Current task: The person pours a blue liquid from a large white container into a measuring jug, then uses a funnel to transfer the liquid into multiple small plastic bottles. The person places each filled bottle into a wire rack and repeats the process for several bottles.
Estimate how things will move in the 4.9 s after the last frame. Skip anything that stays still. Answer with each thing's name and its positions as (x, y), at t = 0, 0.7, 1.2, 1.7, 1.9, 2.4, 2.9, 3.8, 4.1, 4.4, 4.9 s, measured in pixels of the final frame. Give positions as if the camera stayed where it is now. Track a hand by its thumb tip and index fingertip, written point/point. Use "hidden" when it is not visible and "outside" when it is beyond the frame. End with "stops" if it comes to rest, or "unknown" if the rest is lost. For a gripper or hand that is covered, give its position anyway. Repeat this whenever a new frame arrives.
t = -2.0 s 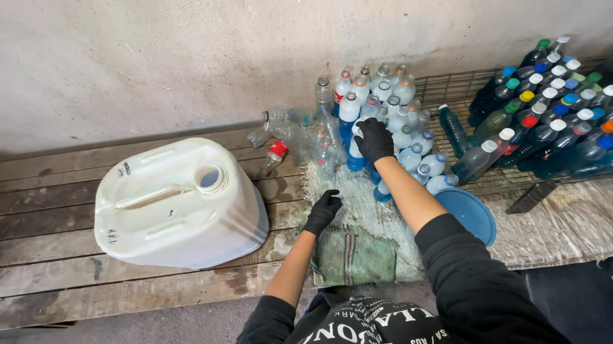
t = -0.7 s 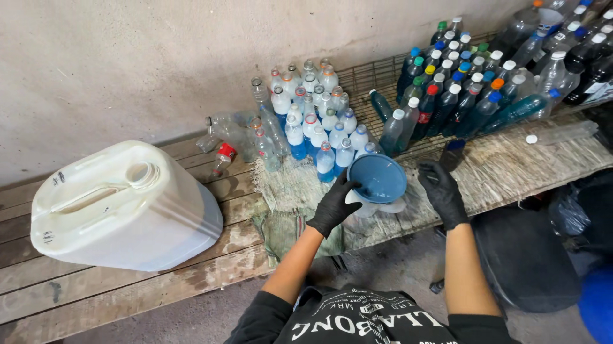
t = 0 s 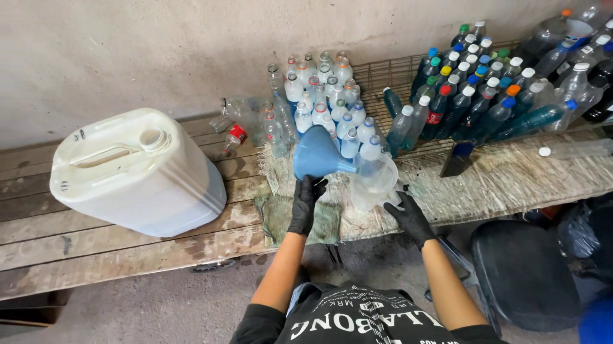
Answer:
large white plastic jerrycan: (136, 174) (136, 174) (136, 174) (136, 174) (136, 174) (144, 171) (147, 170) (146, 234) (159, 245) (178, 247) (184, 266)
blue plastic funnel: (319, 156) (322, 193) (306, 191) stops
clear plastic measuring jug: (373, 184) (379, 194) (356, 204) (285, 221) (262, 222) (215, 225) (200, 239) (185, 314) (202, 340) outside outside
left hand: (313, 177)/(312, 171) (309, 197)/(310, 206) (292, 201)/(289, 199) (186, 192)/(182, 187) (140, 179)/(132, 171) (143, 141)/(129, 127) (150, 144)/(140, 146) (163, 260)/(150, 245) (183, 293)/(171, 269) (201, 310)/(193, 297) (211, 335)/(210, 316)
right hand: (379, 203)/(391, 193) (397, 219)/(395, 201) (386, 196)/(382, 194) (308, 197)/(311, 201) (288, 200)/(289, 201) (249, 207)/(251, 204) (236, 213)/(237, 216) (208, 242)/(216, 258) (217, 268)/(226, 281) (249, 288)/(256, 309) (268, 310)/(271, 333)

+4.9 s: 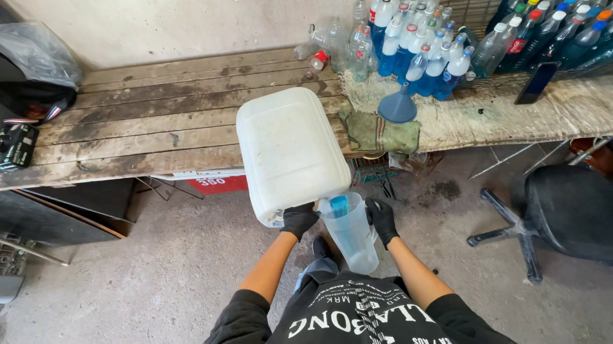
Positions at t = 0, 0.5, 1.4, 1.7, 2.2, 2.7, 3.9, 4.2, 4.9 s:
right hand: (366, 196)/(367, 215) (360, 196)/(359, 208) (362, 199)/(364, 206) (362, 200)/(362, 203) (362, 199)/(362, 203) (360, 197)/(360, 202) (370, 208)/(369, 213) (371, 208)/(369, 214) (375, 206)/(371, 214)

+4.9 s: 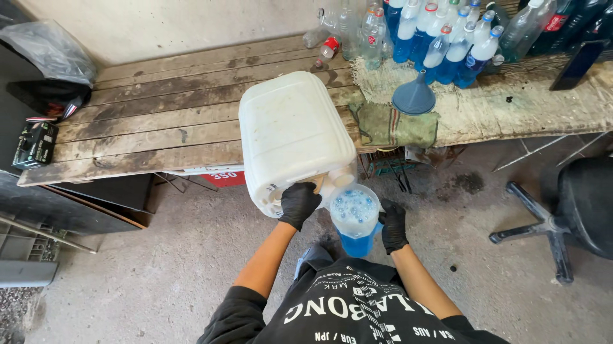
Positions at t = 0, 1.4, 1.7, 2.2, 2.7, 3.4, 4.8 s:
large white plastic jerrycan: (296, 141) (281, 140) (272, 136) (257, 123) (258, 96) (268, 86) (267, 83)
clear plastic measuring jug: (355, 219) (355, 210) (360, 197) (364, 190) (373, 187) (374, 181) (420, 138)
left hand: (320, 196)/(315, 189) (302, 167)/(295, 163) (293, 142)/(283, 144) (273, 127)/(262, 128) (281, 97)/(267, 98) (286, 69)/(275, 59) (410, 119)/(408, 104)
right hand: (382, 198)/(378, 207) (389, 195)/(379, 196) (388, 188)/(381, 184) (388, 184)/(385, 183) (402, 184)/(397, 187) (415, 178)/(406, 184) (459, 148)/(451, 148)

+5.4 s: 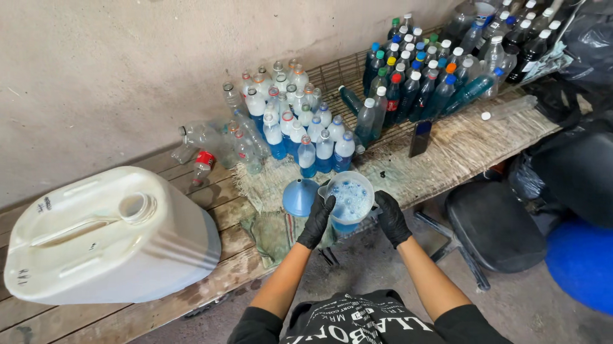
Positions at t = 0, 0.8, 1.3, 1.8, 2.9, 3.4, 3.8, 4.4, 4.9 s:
blue plastic funnel: (300, 197) (300, 197) (300, 197) (290, 201) (287, 187) (284, 163) (299, 166) (288, 190) (286, 197)
clear plastic measuring jug: (349, 202) (357, 187) stops
small clear plastic bottle: (248, 153) (248, 153) (248, 153) hidden (219, 194) (284, 216) (298, 222) (297, 232) (296, 239)
left hand: (337, 194)/(330, 178) (345, 177)/(339, 166) (308, 181)/(298, 171) (246, 144)/(228, 122) (218, 185)/(202, 179) (291, 211)/(274, 195) (301, 216)/(287, 197) (293, 221)/(277, 204) (272, 208)/(241, 192)
right hand: (374, 204)/(371, 190) (375, 191)/(371, 178) (387, 167)/(392, 161) (281, 196)/(280, 181) (308, 187)/(320, 180) (311, 181)/(310, 178) (302, 200)/(297, 179) (296, 213)/(295, 199) (302, 212)/(298, 197)

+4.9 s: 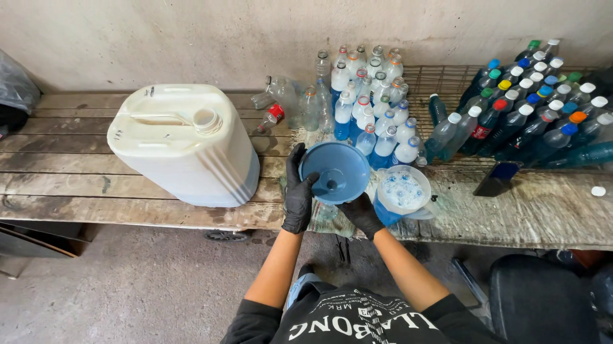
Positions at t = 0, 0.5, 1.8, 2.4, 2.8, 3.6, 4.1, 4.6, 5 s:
clear plastic measuring jug: (400, 194) (400, 194) (419, 184) (411, 176) (412, 175) (416, 173) (417, 171) (416, 166) (415, 163)
left hand: (316, 171)/(297, 145) (316, 177)/(307, 146) (316, 171)/(306, 147) (319, 174)/(313, 143) (317, 174)/(309, 143) (315, 171)/(310, 142) (316, 170)/(311, 142) (315, 172)/(314, 145) (316, 175)/(316, 150)
right hand: (342, 191)/(345, 177) (429, 202)/(448, 194) (452, 174)/(448, 180) (433, 155)/(440, 156) (425, 148)/(436, 149) (424, 148)/(435, 143) (424, 145)/(435, 141) (419, 137)/(432, 133) (417, 134)/(431, 131)

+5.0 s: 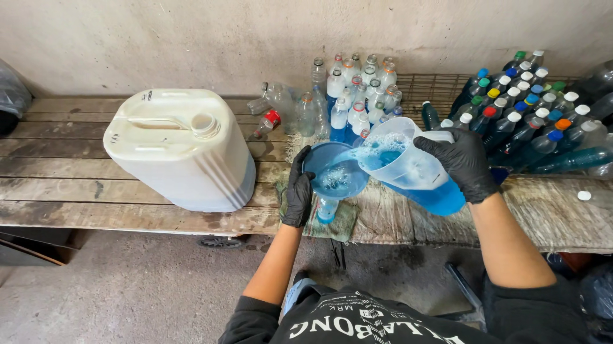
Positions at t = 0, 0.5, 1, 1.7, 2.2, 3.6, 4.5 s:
clear plastic measuring jug: (409, 165) (406, 164) (408, 168) (411, 168) (408, 168) (404, 175) (387, 188)
left hand: (313, 177)/(313, 153) (316, 175)/(306, 146) (311, 173)/(316, 156) (310, 167)/(312, 148) (308, 171)/(304, 145) stops
right hand: (411, 137)/(425, 135) (406, 139)/(421, 136) (407, 141)/(421, 139) (414, 143)/(427, 139) (408, 143)/(419, 140) (435, 164)/(435, 187) (411, 190)/(410, 196)

